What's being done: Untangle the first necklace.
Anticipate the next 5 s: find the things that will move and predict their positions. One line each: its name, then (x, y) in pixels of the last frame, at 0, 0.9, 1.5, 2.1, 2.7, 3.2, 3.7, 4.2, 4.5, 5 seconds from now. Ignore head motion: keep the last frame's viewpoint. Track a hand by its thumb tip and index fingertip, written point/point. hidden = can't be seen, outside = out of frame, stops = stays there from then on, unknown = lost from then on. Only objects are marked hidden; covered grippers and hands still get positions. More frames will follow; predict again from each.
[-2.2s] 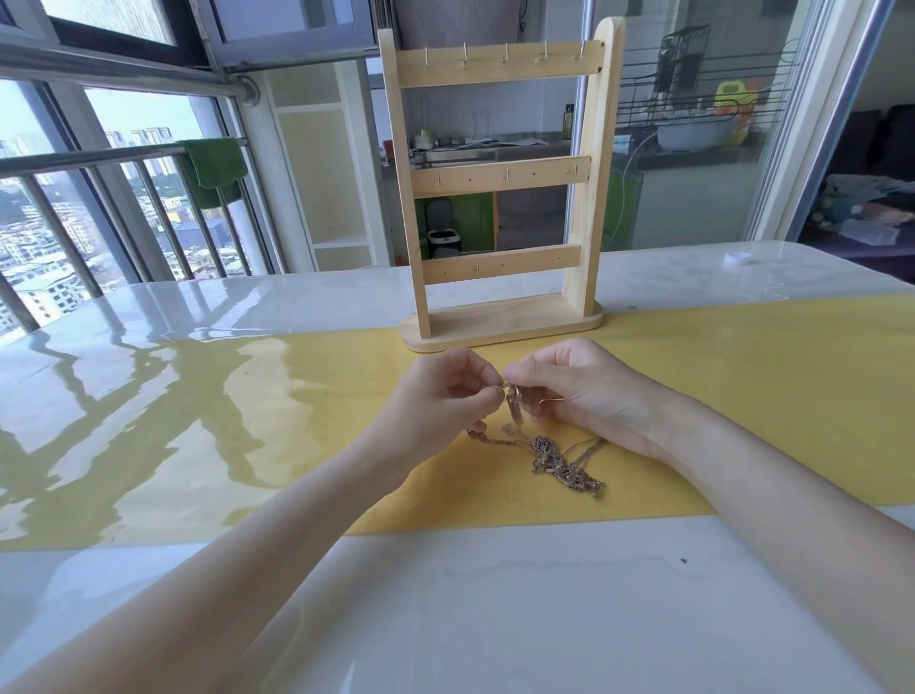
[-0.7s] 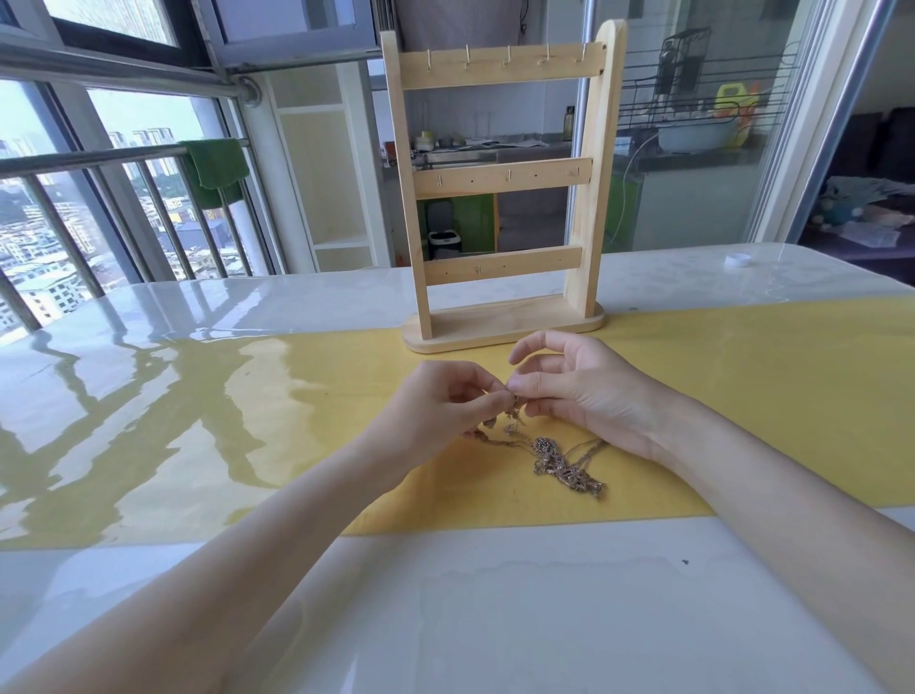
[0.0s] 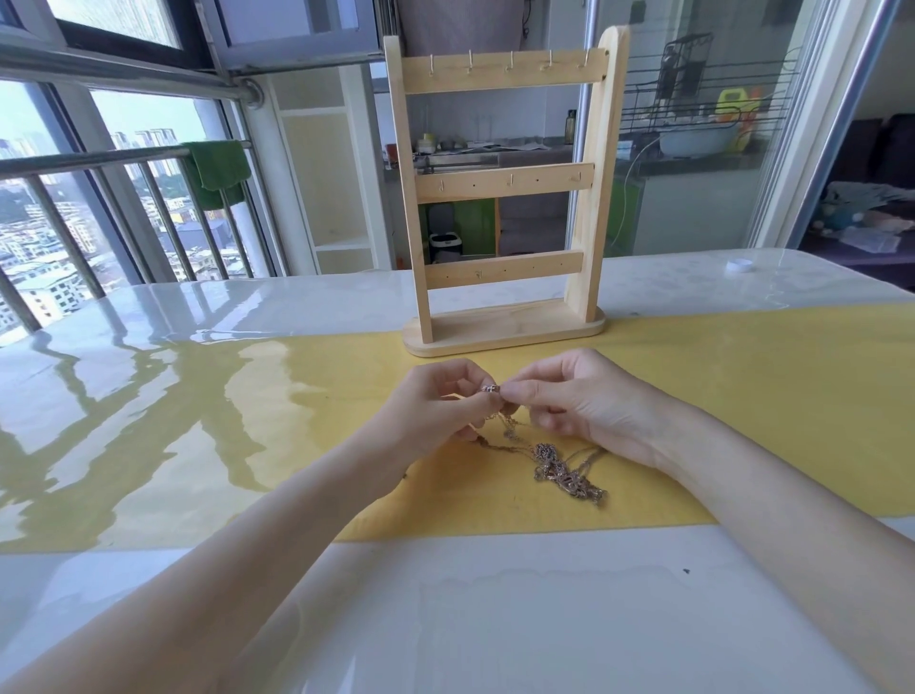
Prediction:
thin gold necklace with pendant: (499, 399) (500, 381) (501, 393) (513, 386) (504, 374) (512, 376) (506, 370) (492, 376) (485, 392) (481, 393)
left hand: (507, 390)/(497, 402) (490, 373)/(489, 379) (501, 377)/(498, 382) (504, 386)/(501, 381) (489, 365)/(490, 368) (488, 381)/(489, 378) (461, 352)/(464, 351) (458, 345)/(452, 340) (476, 348)/(473, 342) (470, 355)/(467, 344)
right hand: (495, 394)/(486, 398) (500, 387)/(501, 386) (495, 375)/(480, 375) (509, 368)/(501, 356) (513, 356)/(515, 345) (536, 352)/(535, 336) (528, 358)/(533, 330) (512, 373)/(501, 352) (482, 405)/(464, 392) (486, 400)/(469, 404)

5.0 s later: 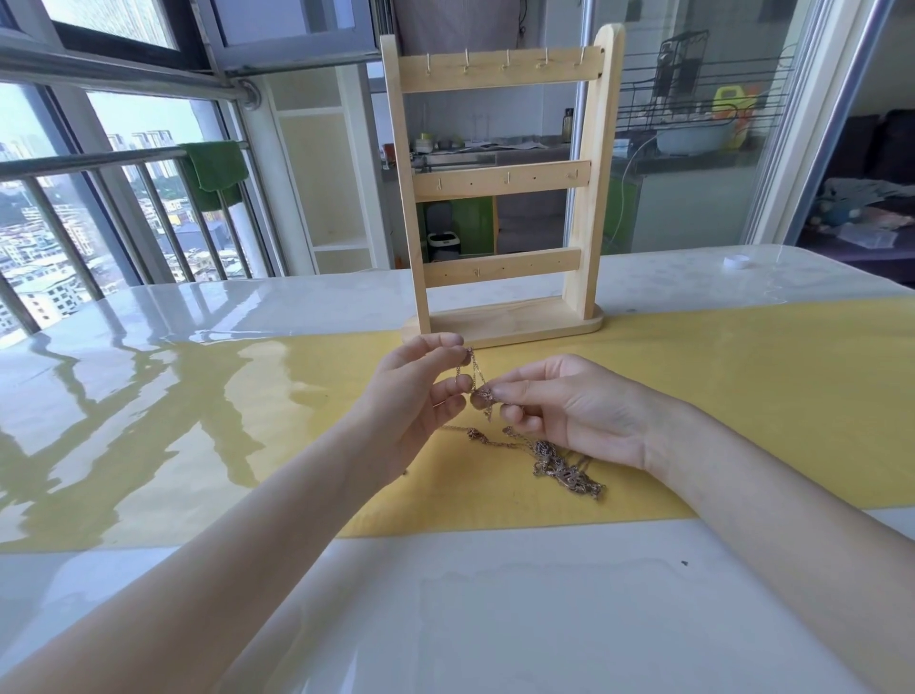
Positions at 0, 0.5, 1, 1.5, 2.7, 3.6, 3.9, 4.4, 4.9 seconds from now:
thin gold necklace with pendant: (480, 389) (510, 388) (499, 381) (501, 388) (495, 407) (498, 392) (500, 392) (482, 388) (493, 385)
left hand: (469, 351)/(466, 341) (499, 385)/(503, 381) (496, 378)/(492, 388) (493, 381)/(488, 386) (485, 362)/(486, 374) (490, 361)/(492, 370) (485, 393)/(486, 381) (471, 348)/(472, 367) (471, 352)/(473, 367)
right hand: (485, 396)/(468, 400) (506, 370)/(507, 376) (501, 358)/(497, 371) (513, 355)/(518, 360) (495, 403)/(483, 407) (500, 395)/(513, 376) (502, 387)/(509, 358) (489, 397)/(485, 378) (501, 394)/(493, 384)

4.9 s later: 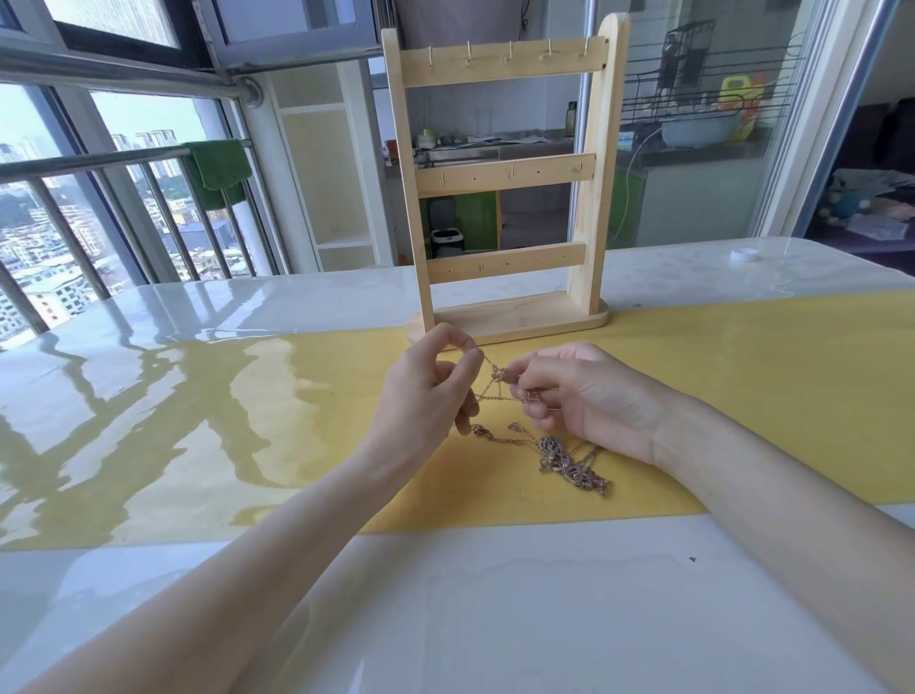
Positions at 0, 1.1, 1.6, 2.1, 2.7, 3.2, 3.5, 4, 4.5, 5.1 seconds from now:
thin gold necklace with pendant: (497, 381) (487, 373) (501, 374) (514, 373) (501, 374) (494, 380) (496, 387) (504, 384) (509, 377) (517, 384)
left hand: (475, 348)/(478, 363) (471, 342)/(472, 359) (483, 359)/(484, 378) (497, 373)/(492, 382) (474, 364)/(479, 378) (489, 347)/(490, 364) (495, 353)/(495, 370) (491, 378)/(496, 392) (485, 377)/(486, 391) (505, 384)/(504, 394)
right hand: (506, 390)/(498, 380) (495, 370)/(492, 359) (512, 353)/(507, 347) (523, 348)/(517, 345) (517, 347)/(515, 338) (498, 372)/(478, 373) (500, 377)/(478, 376) (508, 365)/(512, 361) (523, 345)/(523, 344) (537, 348)/(541, 347)

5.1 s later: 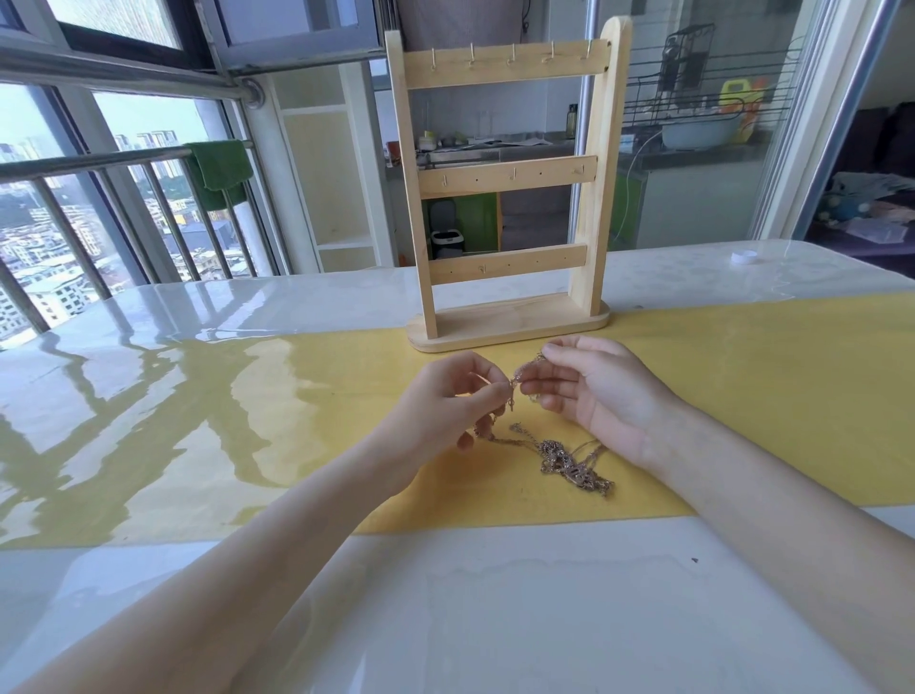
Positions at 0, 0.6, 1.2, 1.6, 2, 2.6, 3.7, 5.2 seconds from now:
thin gold necklace with pendant: (519, 385) (517, 388) (521, 388) (523, 388) (515, 381) (506, 394) (480, 409) (483, 399)
left hand: (507, 385)/(506, 395) (500, 374)/(501, 382) (520, 389)/(517, 400) (525, 400)/(522, 410) (510, 386)/(514, 400) (497, 379)/(510, 409) (480, 371)/(495, 396) (479, 359)/(495, 384)
right hand: (538, 349)/(543, 348) (532, 341)/(544, 343) (530, 343)/(538, 339) (524, 354)/(524, 343) (534, 355)/(541, 341) (521, 384)/(504, 377) (498, 417)/(480, 426) (489, 392)/(486, 405)

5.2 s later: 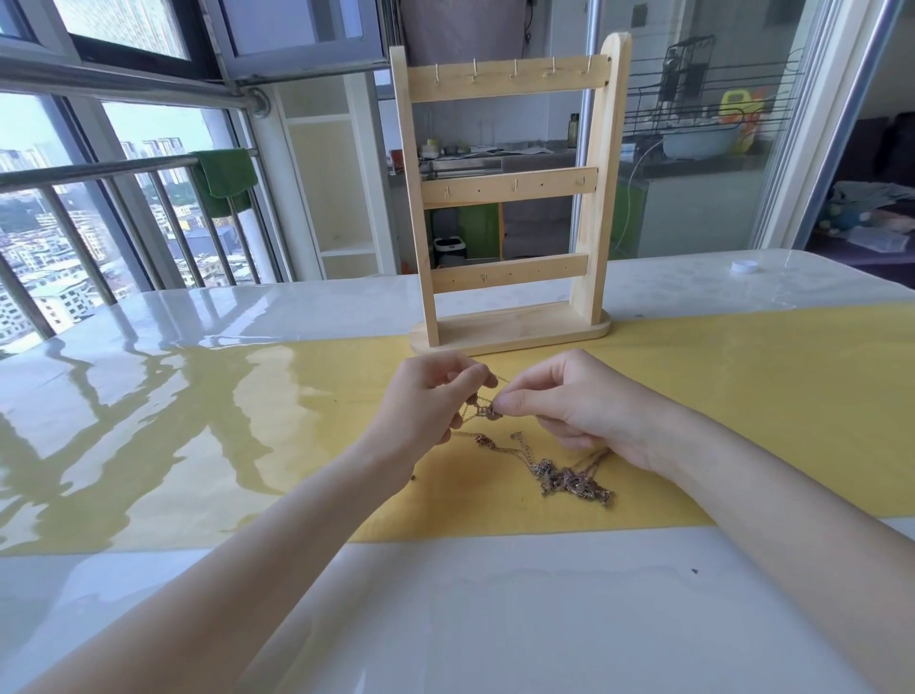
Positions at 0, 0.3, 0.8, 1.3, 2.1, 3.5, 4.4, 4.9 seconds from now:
thin gold necklace with pendant: (485, 408) (476, 407) (480, 406) (490, 381) (524, 399) (505, 406) (513, 414) (509, 414)
left hand: (480, 368)/(496, 393) (482, 374)/(498, 396) (479, 376)/(494, 395) (474, 378)/(487, 396) (510, 385)/(513, 391) (500, 383)/(500, 374) (509, 384)/(510, 386) (504, 386)/(494, 376)
right hand: (490, 401)/(488, 414) (468, 414)/(485, 414) (476, 406)/(496, 390) (498, 361)/(508, 370) (522, 336)/(531, 337) (500, 374)/(501, 376) (506, 382)/(503, 388) (505, 388)/(520, 361)

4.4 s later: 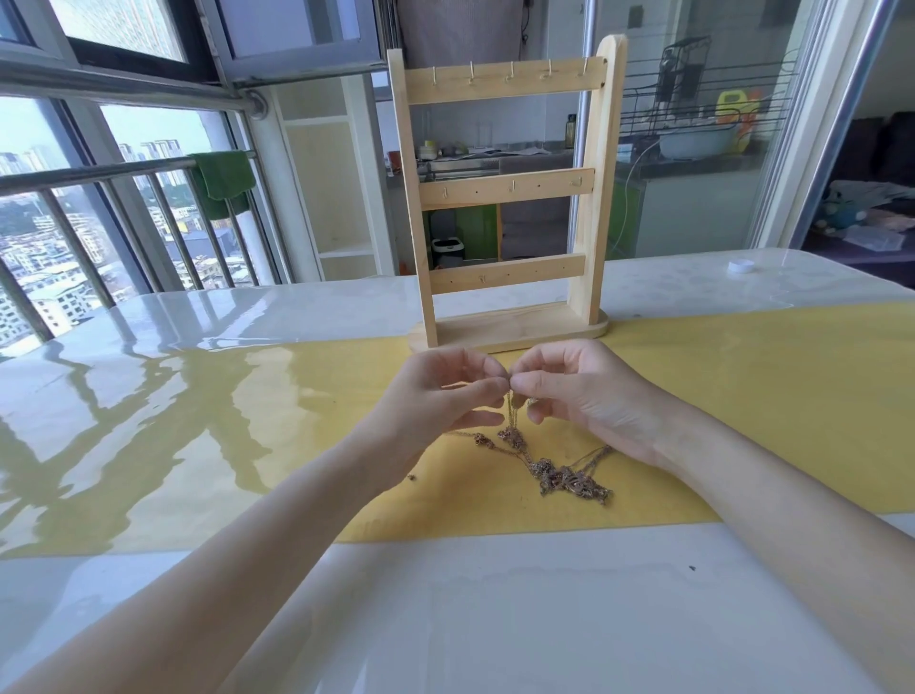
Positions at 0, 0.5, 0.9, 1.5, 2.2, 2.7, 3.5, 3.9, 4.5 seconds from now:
left hand: (508, 385)/(508, 386) (502, 387)/(492, 377) (495, 397)/(493, 381) (496, 390)/(494, 376) (501, 385)/(495, 368) (499, 385)/(497, 387) (493, 376)/(492, 379) (489, 356)/(487, 356) (497, 377)/(505, 376)
right hand: (504, 383)/(501, 388) (504, 389)/(518, 362) (496, 401)/(496, 383) (495, 395)/(504, 365) (492, 387)/(503, 354) (498, 385)/(493, 348) (494, 378)/(511, 336) (498, 351)/(515, 315) (499, 381)/(506, 343)

